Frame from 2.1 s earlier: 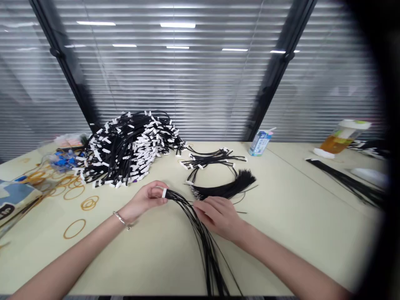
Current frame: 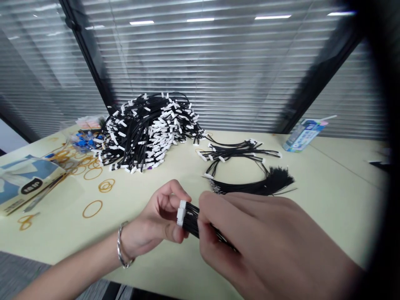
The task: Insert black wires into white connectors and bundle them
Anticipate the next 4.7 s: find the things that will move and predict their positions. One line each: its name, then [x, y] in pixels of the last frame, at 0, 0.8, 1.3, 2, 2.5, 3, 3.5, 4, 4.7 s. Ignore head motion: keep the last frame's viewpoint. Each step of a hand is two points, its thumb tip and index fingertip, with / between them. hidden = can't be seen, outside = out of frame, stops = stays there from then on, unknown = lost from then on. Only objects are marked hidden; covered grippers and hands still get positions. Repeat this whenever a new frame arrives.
black wire harness with white connector: [190, 218] [189, 217] [189, 216] [189, 216] [188, 214] [190, 216] [190, 214] [184, 206] [199, 214]
single black wire: [216, 231] [214, 223] [215, 224] [194, 209] [193, 207] [193, 208] hidden hidden hidden
left hand: [182, 240]/[182, 207] [180, 237]/[182, 206] [181, 236]/[182, 205] [181, 236]/[184, 203] [182, 232]/[184, 201] [185, 238]/[186, 204] [189, 238]/[187, 204] [187, 223]/[185, 196] [180, 180]/[182, 171]
right hand: [211, 220]/[202, 216] [210, 212]/[213, 223] [208, 206]/[194, 200] [207, 212]/[207, 220] [206, 215]/[213, 232] [206, 221]/[217, 239] [216, 223]/[213, 238] [206, 215]/[195, 220] unknown

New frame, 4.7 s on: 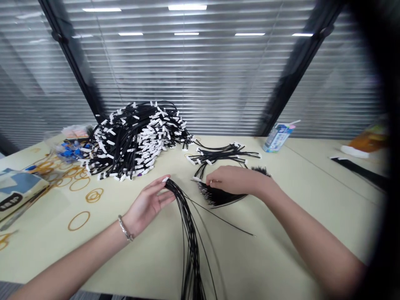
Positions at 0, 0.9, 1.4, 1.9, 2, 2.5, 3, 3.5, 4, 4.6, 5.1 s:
black wire harness with white connector: [186, 215] [187, 215] [176, 201] [235, 169] [245, 168] [228, 131] [290, 121] hidden [301, 132] [289, 139] [301, 144]
single black wire: hidden hidden [227, 170] hidden hidden [263, 137] [303, 139] hidden hidden hidden hidden
left hand: [167, 185]/[170, 176] [169, 186]/[171, 175] [169, 176]/[170, 168] [195, 62]/[241, 55] [208, 76]/[247, 72] [223, 109]/[228, 100] unknown

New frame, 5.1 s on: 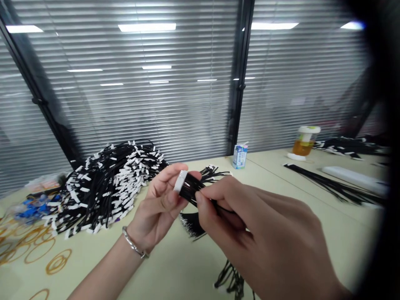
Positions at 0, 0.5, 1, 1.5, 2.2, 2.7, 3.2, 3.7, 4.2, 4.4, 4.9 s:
black wire harness with white connector: [190, 187] [190, 187] [189, 187] [188, 188] [184, 188] [169, 175] [109, 179] [117, 180] [122, 179] [123, 179] [149, 180]
single black wire: [216, 205] [216, 205] [215, 204] [193, 192] [188, 192] [185, 176] hidden hidden hidden hidden hidden
single black wire: hidden hidden hidden hidden hidden hidden hidden hidden [204, 201] [205, 195] [191, 159]
left hand: [185, 193]/[181, 167] [183, 190]/[184, 166] [179, 191]/[184, 167] [181, 194]/[185, 169] [181, 199]/[183, 171] [144, 159]/[152, 144] [62, 136]/[84, 126] [83, 137]/[102, 130] [92, 139]/[109, 132] [94, 140]/[111, 132] [130, 146]/[142, 139]
right hand: [207, 196]/[218, 219] [205, 194]/[216, 217] [205, 195]/[213, 218] [207, 195]/[209, 215] [206, 196]/[209, 224] [191, 182]/[187, 177] [182, 201]/[186, 205] [185, 215]/[188, 211] [192, 193]/[192, 195] [194, 181]/[195, 182] [192, 156]/[188, 161]

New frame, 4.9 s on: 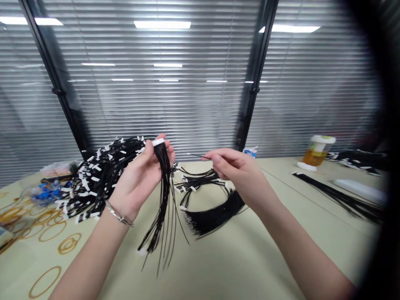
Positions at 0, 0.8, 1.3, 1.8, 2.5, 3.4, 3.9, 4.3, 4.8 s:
black wire harness with white connector: [166, 175] [208, 187] [215, 194] [204, 179] stops
single black wire: [209, 158] [229, 196] [220, 165] [235, 196] [232, 197] [234, 196] [234, 197] [233, 197] [233, 202]
left hand: [150, 141]/[162, 135] [182, 171]/[189, 152] [189, 176]/[199, 158] [189, 176]/[196, 158] [188, 177]/[195, 157] [192, 179]/[197, 160] [192, 180]/[198, 161] [195, 180]/[201, 163] [197, 186]/[200, 164]
right hand: [211, 156]/[204, 160] [215, 188]/[198, 165] [233, 176]/[217, 167] [223, 190]/[226, 198] [220, 193]/[222, 198] [222, 190]/[221, 198] [221, 190]/[221, 199] [221, 187]/[222, 197] [223, 189]/[217, 196]

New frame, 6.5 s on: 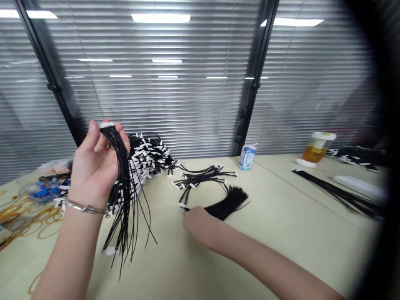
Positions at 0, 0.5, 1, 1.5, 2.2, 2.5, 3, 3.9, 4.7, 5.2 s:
black wire harness with white connector: [124, 171] [129, 172] [175, 177] [190, 168] [196, 175] [197, 176] [203, 180] [200, 176] [198, 175] [194, 172]
single black wire: hidden [198, 228] [216, 192] [226, 185] [235, 185] [234, 186] [239, 189] [232, 193] [228, 194] [222, 191]
left hand: [97, 126]/[103, 118] [105, 128]/[112, 124] [166, 155]/[170, 146] [172, 165]/[178, 144] [180, 172]/[185, 150] [181, 171]/[187, 151] [183, 171]/[188, 153] [187, 173]/[192, 155] [188, 178]/[195, 160] [184, 173]/[191, 155]
right hand: [202, 230]/[198, 236] [183, 225]/[182, 224] [199, 166]/[195, 165] [209, 182]/[207, 186] [216, 183]/[214, 187] [215, 183]/[214, 187] [218, 181]/[222, 192] [218, 185]/[216, 194] [217, 187]/[211, 193] [208, 184]/[209, 190]

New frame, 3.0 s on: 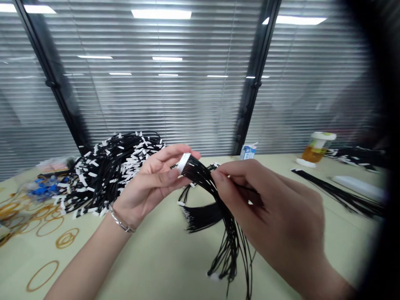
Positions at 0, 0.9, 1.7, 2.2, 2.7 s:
black wire harness with white connector: [203, 178] [200, 174] [198, 173] [194, 169] [191, 169]
single black wire: [241, 187] [234, 190] [230, 192] [223, 188] [209, 179]
left hand: [183, 168]/[188, 150] [187, 170]/[193, 152] [188, 175]/[195, 157] [184, 170]/[191, 152] [177, 165]/[179, 146]
right hand: [220, 178]/[223, 190] [220, 182]/[217, 192] [218, 184]/[212, 190] [209, 181]/[210, 188] [212, 184]/[210, 189]

